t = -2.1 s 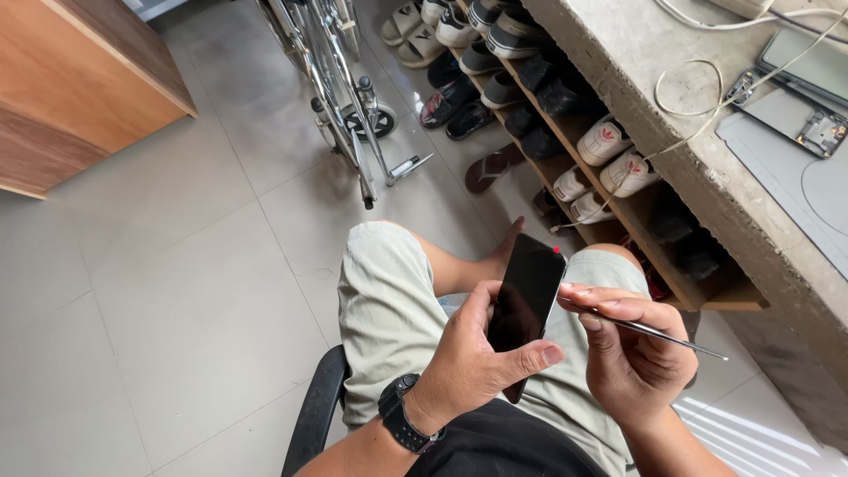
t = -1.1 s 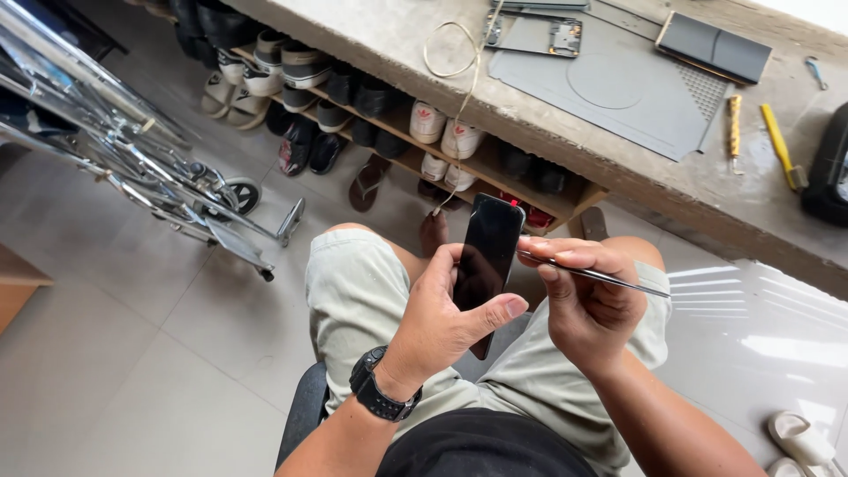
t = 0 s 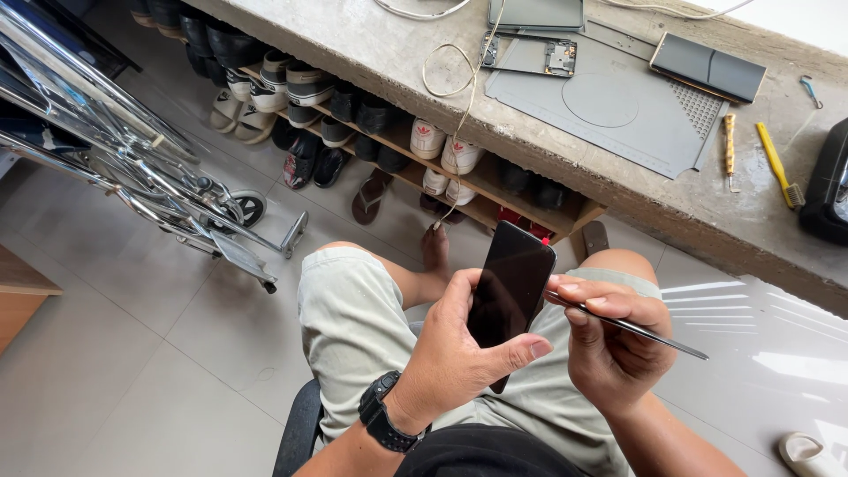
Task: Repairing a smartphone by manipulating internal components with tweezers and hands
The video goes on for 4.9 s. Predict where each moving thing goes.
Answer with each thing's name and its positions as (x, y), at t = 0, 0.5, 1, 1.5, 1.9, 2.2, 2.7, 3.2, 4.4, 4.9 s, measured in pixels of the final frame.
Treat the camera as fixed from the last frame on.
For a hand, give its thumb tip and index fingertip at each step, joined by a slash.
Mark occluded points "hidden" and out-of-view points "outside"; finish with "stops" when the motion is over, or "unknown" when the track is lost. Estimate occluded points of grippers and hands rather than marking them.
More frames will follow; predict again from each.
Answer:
metal tweezers: (627, 325) (622, 322) (619, 319) (620, 323) (619, 332) (620, 333) (615, 333) (613, 332) (604, 318) (604, 319)
left hand: (544, 342)/(503, 286) (540, 338)/(500, 283) (539, 336)/(500, 282) (541, 336)/(495, 281) (536, 336)/(487, 275) (537, 336)/(488, 274) (534, 335)/(487, 273) (532, 333)/(485, 274) stops
right hand: (581, 312)/(595, 307) (576, 308)/(591, 304) (574, 306)/(589, 302) (575, 307)/(591, 305) (573, 313)/(590, 310) (572, 314)/(592, 312) (569, 314)/(586, 310) (566, 312)/(583, 310) (560, 304)/(574, 300) (560, 304)/(574, 300)

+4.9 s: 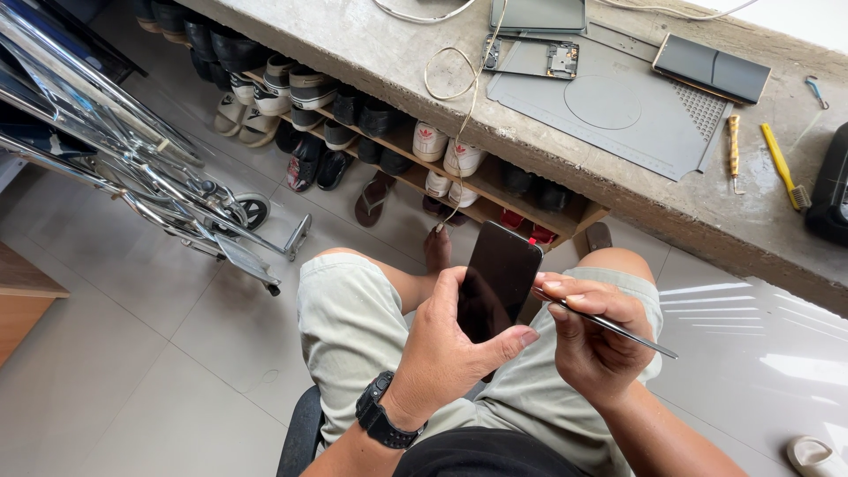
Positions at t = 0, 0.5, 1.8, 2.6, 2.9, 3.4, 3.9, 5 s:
black smartphone with open back and red tab: (497, 294) (468, 298) (535, 322) (547, 324) (546, 320) (544, 321) (537, 320) (547, 323)
metal tweezers: (606, 322) (642, 320) (603, 284) (616, 299) (615, 295) (617, 297) (635, 289) (624, 297)
left hand: (531, 332)/(484, 282) (447, 316)/(496, 296) (527, 324)/(572, 336) (529, 323)/(584, 344) (525, 311)/(588, 340) (520, 312)/(583, 343) (502, 302)/(577, 344) (524, 314)/(586, 347)
right hand: (561, 307)/(575, 303) (590, 315)/(612, 299) (568, 290)/(572, 263) (585, 295)/(587, 275) (583, 294)/(586, 274) (584, 293)/(589, 273) (614, 294)/(597, 274) (583, 297)/(590, 271)

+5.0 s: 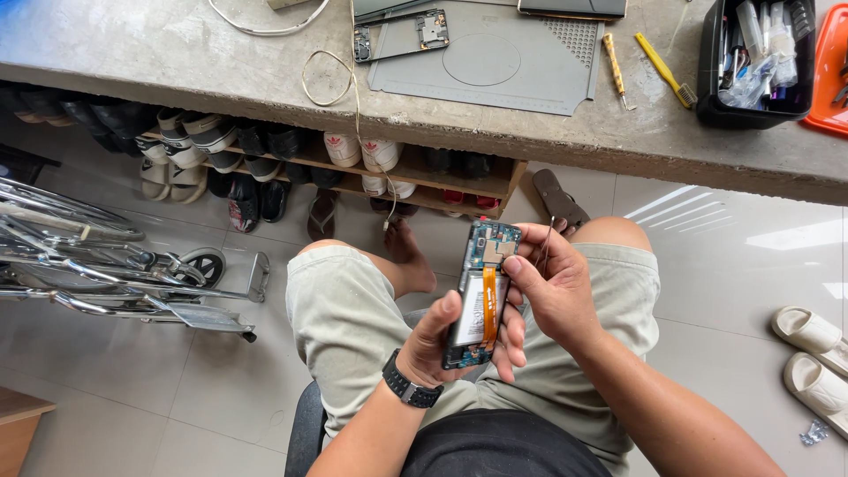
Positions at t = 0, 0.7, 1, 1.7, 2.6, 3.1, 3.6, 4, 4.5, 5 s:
black smartphone with open back and red tab: (481, 294) (562, 293) (560, 289) (431, 218) (453, 268) (450, 264) (451, 264) (449, 263) (460, 260) (499, 257)
metal tweezers: (546, 246) hidden hidden (541, 219) (533, 277) (516, 275) (515, 276) (514, 274) (527, 278) (575, 287)
left hand: (451, 295)/(523, 305) (592, 343)/(530, 260) (586, 337)/(520, 259) (455, 241)/(413, 180) (458, 278)/(454, 224) (466, 277)/(447, 221) (468, 275)/(446, 221) (470, 276)/(444, 221) (483, 275)/(454, 220) (525, 274)/(497, 216)
right hand: (509, 258)/(510, 231) (547, 250)/(520, 232) (560, 245)/(526, 236) (551, 215)/(520, 199) (481, 268)/(497, 262) (475, 256)/(484, 260) (477, 254)/(485, 260) (475, 257)/(484, 261) (489, 257)/(498, 262) (538, 258)/(547, 266)

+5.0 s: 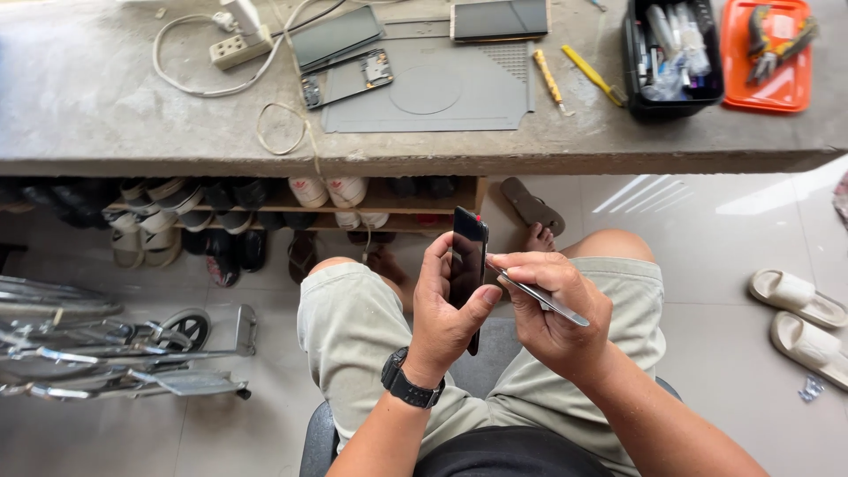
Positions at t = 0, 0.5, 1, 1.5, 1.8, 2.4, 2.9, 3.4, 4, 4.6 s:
black smartphone with open back and red tab: (468, 276) (540, 273) (601, 281) (625, 282) (609, 277) (571, 262) (512, 255) (509, 252) (519, 251) (521, 249)
metal tweezers: (538, 295) (629, 310) (705, 339) (738, 344) (718, 331) (660, 300) (594, 280) (590, 279) (605, 281) (608, 279)
left hand: (494, 289)/(461, 236) (569, 293)/(539, 231) (628, 307)/(607, 238) (659, 310)/(635, 238) (638, 303)/(614, 234) (604, 282)/(577, 219) (542, 270)/(512, 217) (538, 268)/(508, 214) (548, 269)/(512, 209) (548, 268)/(514, 211)
right hand: (499, 273)/(509, 280) (586, 279)/(598, 286) (663, 299)/(675, 307) (696, 302)/(706, 311) (684, 295)/(691, 301) (623, 272)/(634, 277) (552, 253)/(564, 257) (549, 251)/(560, 256) (563, 254)/(575, 259) (565, 253)/(578, 258)

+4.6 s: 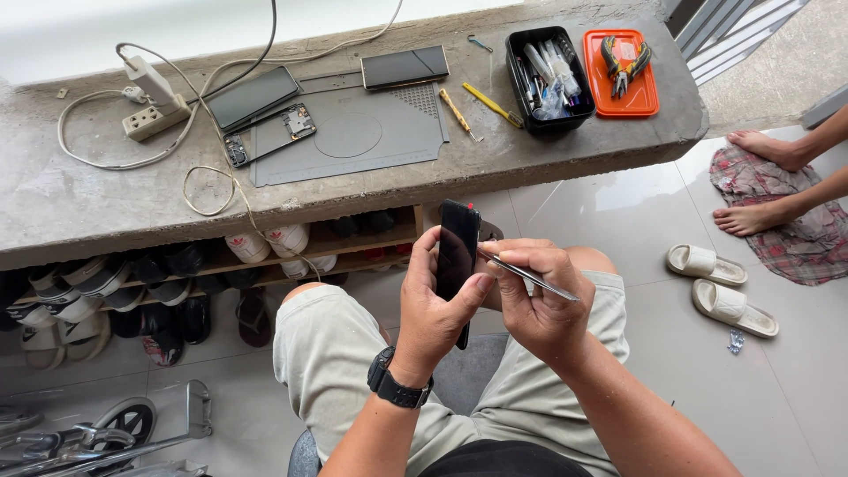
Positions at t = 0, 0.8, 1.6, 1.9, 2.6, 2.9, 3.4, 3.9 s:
black smartphone with open back and red tab: (457, 265) (457, 266) (458, 265) (463, 263) (466, 261) (463, 259) (466, 257) (454, 246)
metal tweezers: (530, 276) (528, 275) (529, 273) (534, 272) (538, 270) (537, 269) (538, 267) (559, 248)
left hand: (483, 277)/(445, 231) (484, 276)/(448, 231) (486, 274)/(450, 229) (491, 271)/(455, 228) (493, 273)/(456, 227) (492, 272)/(455, 227) (495, 270)/(457, 223) (491, 261)/(415, 210)
right hand: (491, 260)/(503, 262) (490, 259)/(502, 261) (492, 258)/(504, 259) (498, 255)/(508, 257) (502, 253)/(512, 256) (500, 253)/(512, 254) (502, 251)/(514, 252) (525, 244)/(538, 236)

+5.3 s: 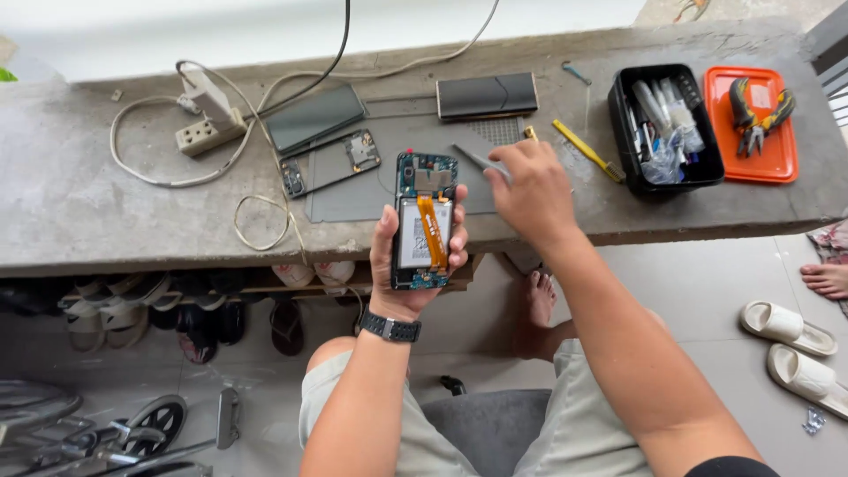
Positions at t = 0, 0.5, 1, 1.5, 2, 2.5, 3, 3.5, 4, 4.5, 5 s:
black smartphone with open back and red tab: (424, 220) (454, 225) (465, 227) (449, 235) (452, 240) (460, 239) (466, 228) stops
left hand: (384, 209)/(462, 190) (417, 204)/(478, 209) (433, 207)/(486, 214) (428, 222)/(469, 220) (431, 226)/(471, 227) (431, 219)/(477, 223) (439, 219)/(479, 211) (445, 218)/(479, 212) (446, 218)/(481, 212) stops
right hand: (487, 172)/(493, 157) (494, 202)/(492, 195) (499, 202)/(498, 195) (470, 213)/(474, 204) (471, 220)/(475, 209) (485, 216)/(485, 207) (508, 182)/(504, 155) (501, 188)/(500, 154) (498, 191)/(499, 160) (491, 198)/(499, 163) (491, 195)/(500, 162)

